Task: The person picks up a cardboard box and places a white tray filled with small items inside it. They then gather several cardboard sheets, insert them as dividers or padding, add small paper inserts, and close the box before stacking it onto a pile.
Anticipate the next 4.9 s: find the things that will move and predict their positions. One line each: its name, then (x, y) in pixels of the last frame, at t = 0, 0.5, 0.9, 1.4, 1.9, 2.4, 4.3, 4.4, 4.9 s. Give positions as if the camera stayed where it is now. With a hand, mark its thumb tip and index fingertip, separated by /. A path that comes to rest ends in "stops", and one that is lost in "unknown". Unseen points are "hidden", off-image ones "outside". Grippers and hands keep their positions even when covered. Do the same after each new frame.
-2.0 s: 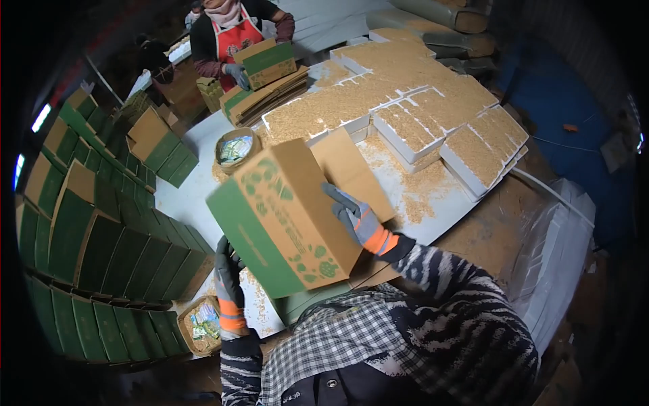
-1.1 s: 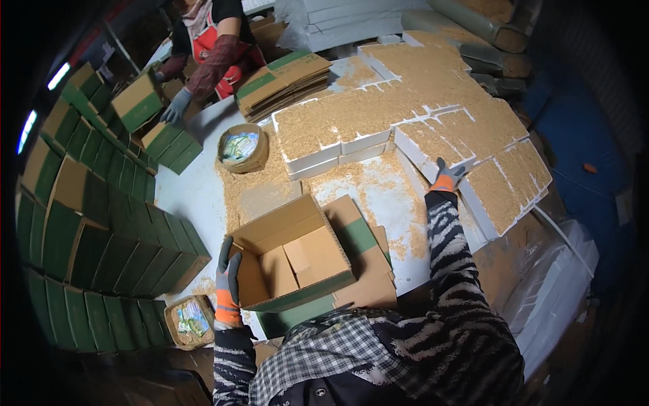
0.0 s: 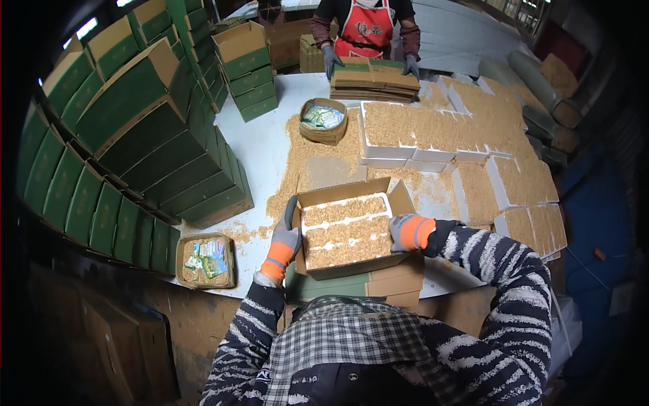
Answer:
green and brown cardboard box: (348, 229) (353, 248) (351, 241) (347, 245) (347, 245) (354, 236) hidden hidden hidden
white foam tray filled with husks: (347, 232) (352, 253) (352, 253) (352, 253) hidden hidden hidden hidden hidden
small cardboard divider sheet: (333, 172) (333, 172) (331, 174) (339, 208) (351, 245) (356, 243) hidden hidden hidden
small colorful paper insert: hidden hidden hidden (209, 258) (282, 224) (343, 238) hidden hidden hidden
left hand: (293, 230)/(293, 198) (307, 237)/(300, 221) (312, 225)/(304, 204) (215, 253)/(214, 254) (279, 235)/(280, 227) (309, 240)/(302, 227) (191, 197)/(156, 185) (244, 222)/(217, 199) (473, 325)/(493, 307)
right hand: (397, 248)/(395, 232) (351, 179)/(349, 154) (353, 169)/(352, 154) (384, 237)/(368, 231) (378, 277)/(364, 269) (402, 239)/(404, 219) (354, 290)/(358, 271) (393, 317)/(398, 302) (434, 360)/(436, 353)

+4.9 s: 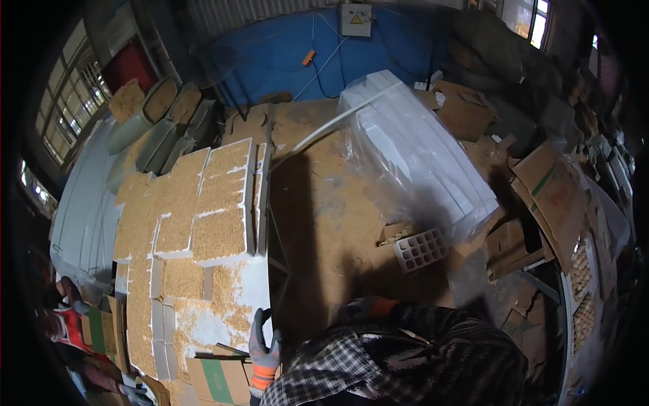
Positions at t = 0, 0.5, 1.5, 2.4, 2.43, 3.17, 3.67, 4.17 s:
large flat cardboard sheet: hidden hidden hidden (332, 78) (332, 78) (332, 78) (324, 108) (333, 109)
left hand: (278, 333)/(258, 312) (323, 230)/(320, 213) (291, 140)/(292, 142) (303, 143)/(303, 148) (306, 143)/(305, 148) (313, 131)/(311, 135) (316, 137)/(310, 141) (333, 118)/(330, 120)
right hand: (353, 319)/(348, 313) (370, 274)/(367, 269) (381, 165)/(385, 166) (344, 114)/(343, 114) (347, 114)/(346, 114) (361, 122)/(363, 123) (331, 132)/(332, 134) (342, 128)/(339, 132)

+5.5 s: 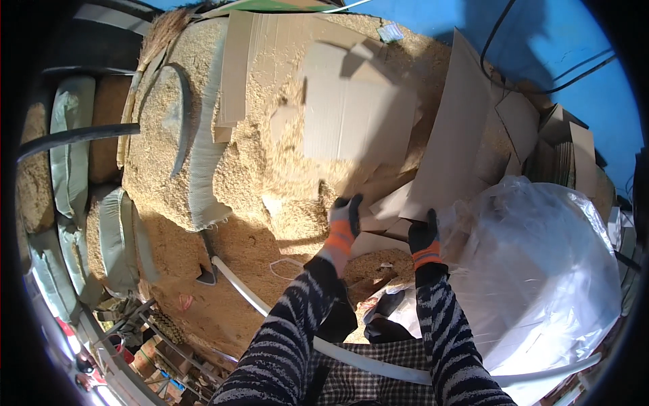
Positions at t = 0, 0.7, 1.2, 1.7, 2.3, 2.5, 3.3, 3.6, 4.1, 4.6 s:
large flat cardboard sheet: (453, 132) (354, 151) (346, 165) (316, 175) (292, 178) (296, 171) (332, 175) (341, 177) (362, 172) (354, 164)
bunch of small cardboard sheets: hidden (464, 141) (451, 150) (475, 150) (411, 165) (407, 162) (421, 184) (463, 126) (471, 138) (452, 129)
left hand: (357, 195)/(355, 197) (273, 224)/(299, 218) (266, 243)/(260, 236) (257, 255)/(253, 247) (253, 271)/(251, 264) (254, 270)/(252, 263) (253, 267)/(251, 261) (254, 269)/(254, 263) (248, 268)/(247, 261) (249, 266)/(247, 258)
right hand: (431, 212)/(423, 206) (328, 249)/(330, 247) (452, 161)/(452, 143) (449, 148)/(445, 143) (412, 146)/(425, 133) (411, 141)/(424, 128) (443, 187)/(454, 161) (477, 137)/(498, 141) (490, 151)/(513, 157) (469, 138)/(492, 140)

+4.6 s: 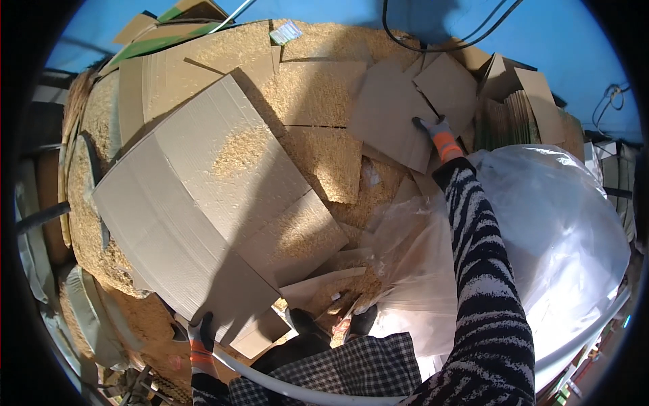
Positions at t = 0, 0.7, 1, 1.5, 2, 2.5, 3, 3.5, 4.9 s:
large flat cardboard sheet: (218, 205) (220, 195) (195, 207) (189, 206) (166, 220) (184, 190) hidden hidden hidden
bunch of small cardboard sheets: (393, 114) (366, 152) (259, 218) (261, 222) (257, 216) (217, 144) (117, 289) hidden hidden
left hand: (209, 314)/(206, 306) (221, 294)/(217, 285) (220, 306)/(214, 298) (208, 310)/(212, 303) (231, 310)/(227, 302) (303, 323)/(274, 288) outside unknown
right hand: (415, 119)/(441, 115) (386, 159)/(409, 128) (288, 215)/(303, 168) (393, 129)/(413, 120) (333, 217)/(372, 190) (308, 256)/(323, 234) (353, 392)/(351, 348) unknown

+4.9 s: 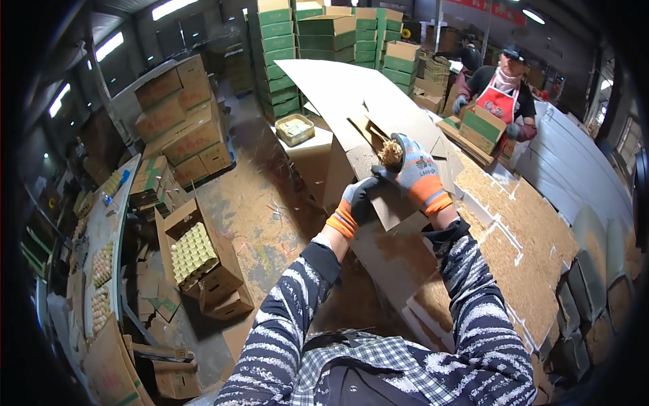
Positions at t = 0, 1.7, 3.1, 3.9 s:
large flat cardboard sheet: (365, 127) (388, 112) (373, 114) (363, 103)
bunch of small cardboard sheets: (380, 152) (415, 187) (394, 153) (372, 142)
left hand: (377, 196)/(387, 185) (355, 154)/(357, 149) (344, 163)/(358, 156) (339, 152)/(342, 151)
right hand: (378, 171)/(397, 135) (384, 223)/(391, 203) (381, 180)/(387, 181) (431, 123)/(427, 110)

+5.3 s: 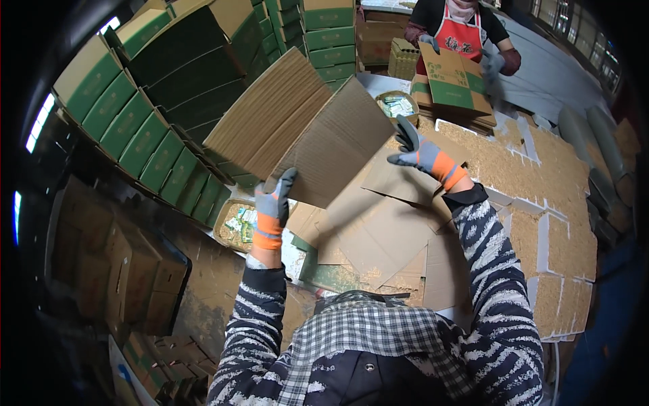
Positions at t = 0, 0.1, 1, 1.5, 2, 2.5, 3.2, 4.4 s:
large flat cardboard sheet: (385, 228) (385, 228) (385, 228) (379, 193) (378, 197) (381, 184) (397, 202) (372, 153)
bunch of small cardboard sheets: (304, 132) (324, 133) (353, 137) (339, 174) (353, 166) (349, 141) (384, 165) (478, 86)
left hand: (283, 187)/(288, 169) (297, 188)/(310, 165) (406, 254)/(410, 228) (306, 198)/(290, 197) (336, 205)/(323, 194) (326, 181)/(325, 176) (363, 196)/(354, 177) (307, 163)/(299, 160)
right hand: (396, 155)/(398, 123) (393, 135)/(396, 113) (444, 121)/(433, 110) (415, 176)/(418, 167) (410, 186)/(397, 166) (405, 181)/(391, 159) (416, 157)/(398, 142) (496, 106)/(506, 102)

